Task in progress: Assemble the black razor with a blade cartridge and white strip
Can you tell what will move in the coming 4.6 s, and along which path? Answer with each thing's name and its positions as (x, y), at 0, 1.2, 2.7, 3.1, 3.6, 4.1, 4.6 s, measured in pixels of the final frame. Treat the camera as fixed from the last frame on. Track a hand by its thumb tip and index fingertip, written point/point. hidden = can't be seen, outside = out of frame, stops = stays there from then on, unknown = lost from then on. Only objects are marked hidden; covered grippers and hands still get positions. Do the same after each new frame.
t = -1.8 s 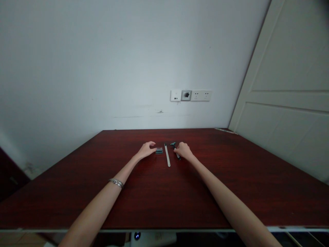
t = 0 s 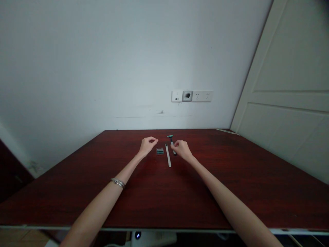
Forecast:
black and silver razor handle: (172, 145) (155, 153) (163, 153) (163, 153) (163, 154) (160, 153) (159, 153)
white toothbrush: (168, 155) (168, 154) (179, 154) (179, 154) (179, 154) (172, 153) (170, 155)
dark razor blade head: (170, 136) (154, 144) (161, 144) (162, 144) (161, 145) (160, 145) (159, 145)
left hand: (158, 140)/(158, 141) (157, 147)/(155, 150) (164, 149)/(161, 152) (164, 148)/(161, 153) (166, 149)/(161, 151) (162, 152)/(160, 151) (160, 151)/(158, 153)
right hand: (172, 146)/(174, 149) (167, 155)/(169, 153) (178, 154)/(181, 155) (178, 154)/(181, 155) (178, 154)/(181, 155) (171, 154)/(173, 155) (169, 155)/(172, 156)

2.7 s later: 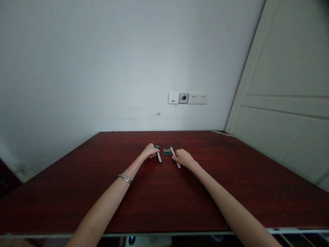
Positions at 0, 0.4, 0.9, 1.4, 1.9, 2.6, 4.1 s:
white toothbrush: (174, 156) (174, 156) (173, 157) (166, 156) (163, 157) (164, 162) (164, 162)
dark razor blade head: (157, 146) (157, 146) (157, 147) (156, 147) (154, 147) (156, 148) (162, 141)
right hand: (174, 157)/(177, 157) (173, 156)/(176, 157) (173, 156)/(176, 157) (166, 156)/(169, 157) (164, 157)/(167, 158) (166, 151)/(171, 154) (173, 144)/(172, 149)

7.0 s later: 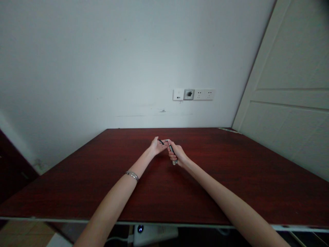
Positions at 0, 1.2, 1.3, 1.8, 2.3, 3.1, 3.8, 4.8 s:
black and silver razor handle: (172, 150) (172, 148) (173, 146) (170, 139) (168, 142) (161, 139) (161, 139) (164, 143)
white toothbrush: (173, 161) (173, 161) (173, 161) (173, 161) (173, 161) (170, 154) (169, 145) (175, 133)
dark razor blade head: (161, 142) (157, 148) (157, 148) hidden hidden hidden hidden hidden
left hand: (158, 137)/(167, 139) (156, 139)/(157, 140) (157, 138)/(159, 139) (164, 143)/(166, 141) (171, 144)/(171, 141) (165, 139)/(164, 140) (164, 139)/(163, 139) (167, 145)/(167, 145)
right hand: (169, 141)/(169, 150) (172, 138)/(169, 147) (173, 138)/(169, 143) (169, 134)/(168, 135) (166, 138)/(167, 137) (169, 153)/(172, 149) (173, 147)/(171, 145) (184, 137)/(178, 132)

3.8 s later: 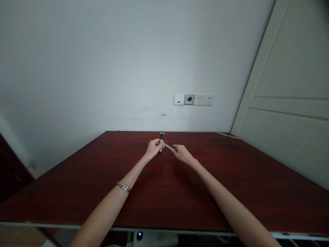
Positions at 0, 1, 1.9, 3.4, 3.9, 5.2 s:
black and silver razor handle: (161, 143) (165, 147) stops
white toothbrush: (171, 149) (178, 137) stops
left hand: (164, 143)/(164, 143) (168, 149)/(168, 148) stops
right hand: (174, 151)/(171, 149) (185, 141)/(179, 136) stops

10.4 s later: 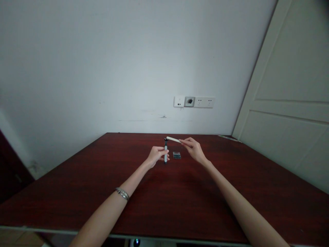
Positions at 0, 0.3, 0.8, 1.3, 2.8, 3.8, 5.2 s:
white toothbrush: (177, 140) (177, 139) (176, 138) (170, 144) (172, 143) (173, 147) (174, 143)
left hand: (170, 150)/(169, 153) (170, 152)/(169, 154) (167, 150)/(168, 149) (167, 150)/(168, 149) (166, 151)/(161, 150) (165, 151)/(166, 149) (164, 151)/(165, 147)
right hand: (183, 144)/(179, 140) (184, 143)/(179, 139) (181, 143)/(177, 138) (176, 150)/(171, 143) (179, 148)/(175, 142) stops

